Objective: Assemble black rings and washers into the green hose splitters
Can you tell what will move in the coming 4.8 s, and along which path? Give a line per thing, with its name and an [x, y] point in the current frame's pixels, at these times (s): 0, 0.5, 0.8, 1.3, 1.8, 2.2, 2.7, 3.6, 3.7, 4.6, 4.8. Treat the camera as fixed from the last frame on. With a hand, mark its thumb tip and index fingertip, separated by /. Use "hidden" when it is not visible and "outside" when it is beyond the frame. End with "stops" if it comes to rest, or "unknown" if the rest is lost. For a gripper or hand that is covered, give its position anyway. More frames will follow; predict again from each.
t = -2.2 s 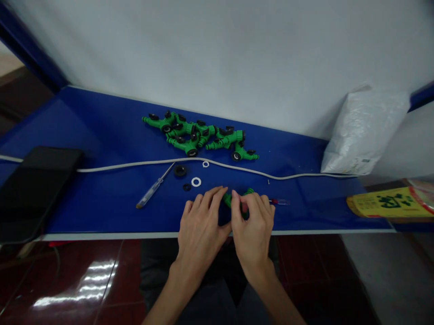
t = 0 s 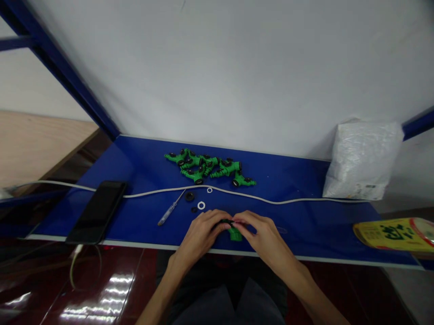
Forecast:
green Y hose splitter: [235, 232] [235, 233] [237, 228] [239, 227] [242, 230] [244, 225] stops
screwdriver with red and clear handle: [277, 229] [277, 229] [277, 229] [277, 227] [277, 228] [274, 228] [271, 225] hidden hidden [247, 216] [246, 219]
left hand: [229, 225]/[235, 221] [230, 226]/[235, 221] [230, 223]/[235, 216] [236, 217]/[236, 216] [238, 222]/[237, 222] [236, 224]/[240, 218] [239, 221]/[242, 218] stops
right hand: [235, 221]/[229, 224] [235, 225]/[221, 227] [262, 223]/[255, 214] [279, 231]/[277, 227] [281, 236]/[272, 228] [278, 233]/[270, 229] [271, 229]/[264, 223] [251, 213]/[241, 212] [250, 212]/[238, 212] [251, 212]/[243, 210] [250, 211]/[252, 212]

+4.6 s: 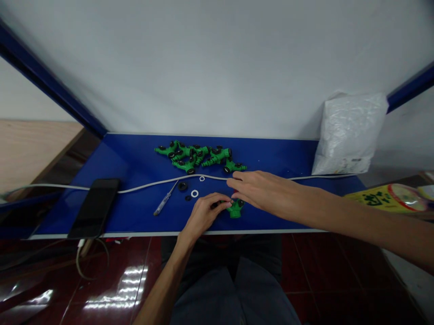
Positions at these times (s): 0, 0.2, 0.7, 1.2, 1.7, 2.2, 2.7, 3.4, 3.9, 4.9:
left hand: [231, 205]/[233, 203] [231, 205]/[233, 203] [228, 205]/[232, 206] [230, 207]/[233, 201] [225, 202]/[224, 205] [229, 204]/[234, 203] stops
right hand: [239, 194]/[231, 193] [238, 193]/[240, 194] [238, 198]/[226, 198] [244, 198]/[227, 193] [229, 196]/[228, 195] [232, 198]/[231, 198] [229, 199]/[228, 197] [230, 197]/[232, 196] [231, 197]/[230, 195] [234, 199]/[230, 199]

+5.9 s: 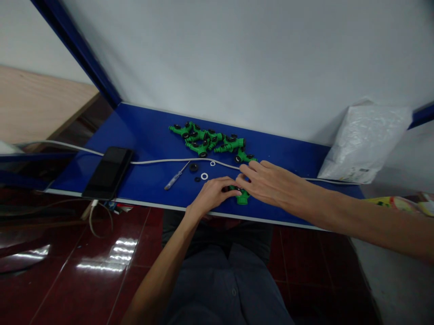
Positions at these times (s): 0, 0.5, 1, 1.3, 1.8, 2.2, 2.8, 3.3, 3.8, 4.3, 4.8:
right hand: [247, 183]/[243, 181] [245, 186]/[240, 184] [245, 185]/[242, 181] [248, 182]/[248, 182] [244, 188]/[237, 186] [251, 182]/[245, 184] [246, 190]/[242, 190] [248, 183]/[248, 182] unknown

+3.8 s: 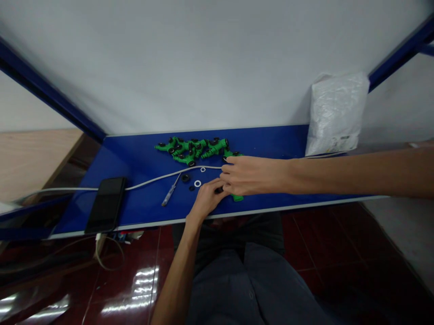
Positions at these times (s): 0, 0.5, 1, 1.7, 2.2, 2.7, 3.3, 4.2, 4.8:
green Y hose splitter: [237, 196] [237, 195] [238, 192] [238, 192] [234, 191] [229, 189] [228, 188] [228, 187] [229, 183]
screwdriver with red and clear handle: [234, 181] [235, 180] [236, 180] [273, 180] stops
small black O-ring: [193, 188] [193, 188] [193, 188] [193, 188] [193, 188] [194, 189] [207, 190] [231, 191] hidden
left hand: [229, 189]/[230, 191] [232, 190]/[232, 188] [234, 191]/[236, 187] [231, 186]/[233, 182] [192, 190]/[192, 186] [197, 186]/[195, 187] [221, 183]/[218, 183] [222, 187]/[228, 191] [230, 186]/[230, 183]

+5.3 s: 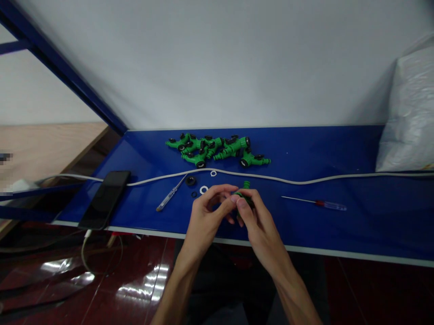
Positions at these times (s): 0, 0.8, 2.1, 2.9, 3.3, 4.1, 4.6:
green Y hose splitter: [243, 200] [247, 200] [240, 209] [238, 209] [241, 215] [243, 218] [242, 220]
small black O-ring: [194, 194] [194, 194] [194, 194] [235, 193] [238, 196] [246, 203] [244, 208]
left hand: [240, 196]/[239, 191] [247, 195]/[256, 192] [222, 206]/[232, 202] [233, 193]/[232, 193] [244, 194]/[245, 189] [247, 199]/[252, 193] [245, 200]/[249, 196]

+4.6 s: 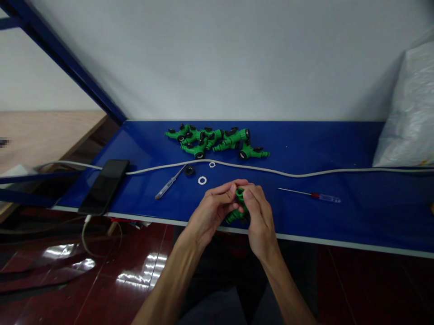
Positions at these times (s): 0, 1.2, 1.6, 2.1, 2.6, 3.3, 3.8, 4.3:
green Y hose splitter: [238, 208] [236, 207] [233, 202] [240, 197] [237, 197] [231, 199] [225, 201] [223, 202]
large white washer: [202, 181] [202, 181] [202, 181] [212, 182] [240, 191] [232, 198] [228, 199] [226, 200]
left hand: [241, 188]/[245, 185] [220, 193]/[224, 188] [199, 184]/[202, 175] [211, 179]/[210, 180] [240, 184]/[237, 186] [228, 197]/[231, 186] [231, 201]/[229, 188] [227, 198]/[229, 189]
right hand: [248, 190]/[236, 206] [243, 191]/[231, 191] [222, 202]/[232, 178] [242, 192]/[240, 178] [243, 195]/[234, 184] [234, 200]/[225, 188] [229, 202]/[220, 191] [229, 205]/[221, 192]

